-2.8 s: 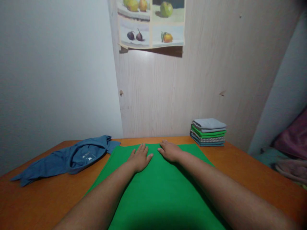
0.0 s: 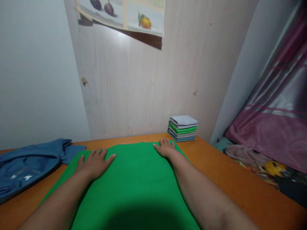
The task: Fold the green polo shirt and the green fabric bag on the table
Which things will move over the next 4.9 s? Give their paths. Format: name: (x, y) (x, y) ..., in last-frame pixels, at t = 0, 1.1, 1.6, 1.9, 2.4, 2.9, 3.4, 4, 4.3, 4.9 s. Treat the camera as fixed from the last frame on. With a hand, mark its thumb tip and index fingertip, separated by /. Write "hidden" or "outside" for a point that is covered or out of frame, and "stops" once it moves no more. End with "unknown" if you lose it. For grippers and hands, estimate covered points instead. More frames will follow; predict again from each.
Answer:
left hand: (115, 156)/(106, 149) (115, 156)/(107, 149) (114, 156)/(107, 148) (113, 156)/(106, 148) (114, 154)/(105, 158) (109, 181)/(103, 173) (102, 200)/(96, 181) outside/(126, 195) outside/(126, 194) unknown
right hand: (154, 144)/(161, 140) (145, 155)/(152, 147) (162, 160)/(168, 151) (162, 160)/(167, 150) (161, 160)/(167, 150) (162, 160)/(167, 150) (161, 161)/(167, 152) (137, 228)/(142, 186) outside/(135, 191) (173, 201)/(174, 175)

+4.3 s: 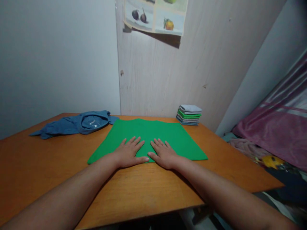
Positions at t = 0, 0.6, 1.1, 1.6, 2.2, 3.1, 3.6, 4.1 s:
green polo shirt: (148, 135) (148, 135) (148, 135) (148, 135) (146, 139) (155, 123) (150, 110) (148, 128)
right hand: (147, 153)/(150, 142) (172, 149)/(175, 141) (175, 149)/(177, 142) (190, 150)/(188, 141) (193, 143)/(191, 143) unknown

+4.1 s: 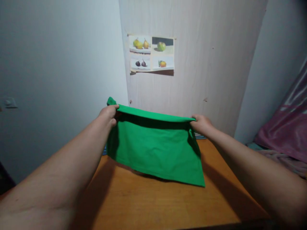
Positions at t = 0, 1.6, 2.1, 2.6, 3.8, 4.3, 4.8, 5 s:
green polo shirt: (154, 146) (163, 174) (165, 172) (163, 174) (161, 177) stops
right hand: (193, 123)/(190, 122) (233, 195)/(224, 190) (205, 181)/(201, 169) (211, 174)/(206, 167) (203, 187)/(201, 173) (196, 175)/(195, 166) (175, 158)/(177, 152) (175, 149)/(177, 150)

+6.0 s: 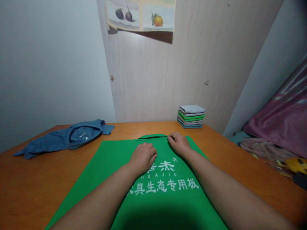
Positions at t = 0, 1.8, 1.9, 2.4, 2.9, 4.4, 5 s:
left hand: (156, 155)/(155, 157) (151, 148)/(144, 142) (151, 148)/(144, 142) (143, 141)/(139, 136) (139, 146)/(141, 144) (149, 149)/(146, 142) (147, 146)/(146, 141)
right hand: (169, 138)/(168, 138) (166, 136)/(170, 143) (167, 137)/(170, 143) (170, 141)/(168, 141) (173, 147)/(168, 143) (165, 145)/(166, 137) (168, 138)/(169, 133)

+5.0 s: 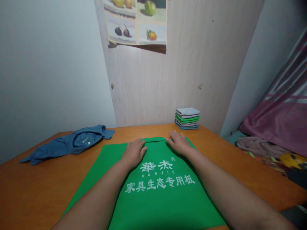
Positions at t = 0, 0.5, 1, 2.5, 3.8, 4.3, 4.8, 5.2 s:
left hand: (147, 149)/(146, 144) (155, 157)/(154, 158) (151, 155)/(152, 157) unknown
right hand: (166, 140)/(168, 135) (162, 146)/(161, 147) (161, 154)/(158, 154) (155, 156)/(161, 160) (164, 146)/(168, 139) (168, 144)/(173, 139) (171, 139)/(177, 134) (168, 140)/(175, 135)

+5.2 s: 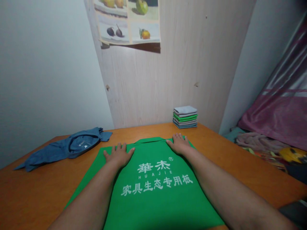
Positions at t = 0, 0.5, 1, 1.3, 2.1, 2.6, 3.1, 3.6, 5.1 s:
left hand: (134, 148)/(127, 143) (144, 152)/(140, 144) stops
right hand: (166, 140)/(173, 135) (155, 149)/(159, 140) (158, 147)/(161, 138) (167, 146)/(170, 140) (180, 156)/(185, 146) (171, 178)/(176, 160) (195, 178)/(196, 163) (153, 157)/(159, 145) (141, 165)/(148, 152)

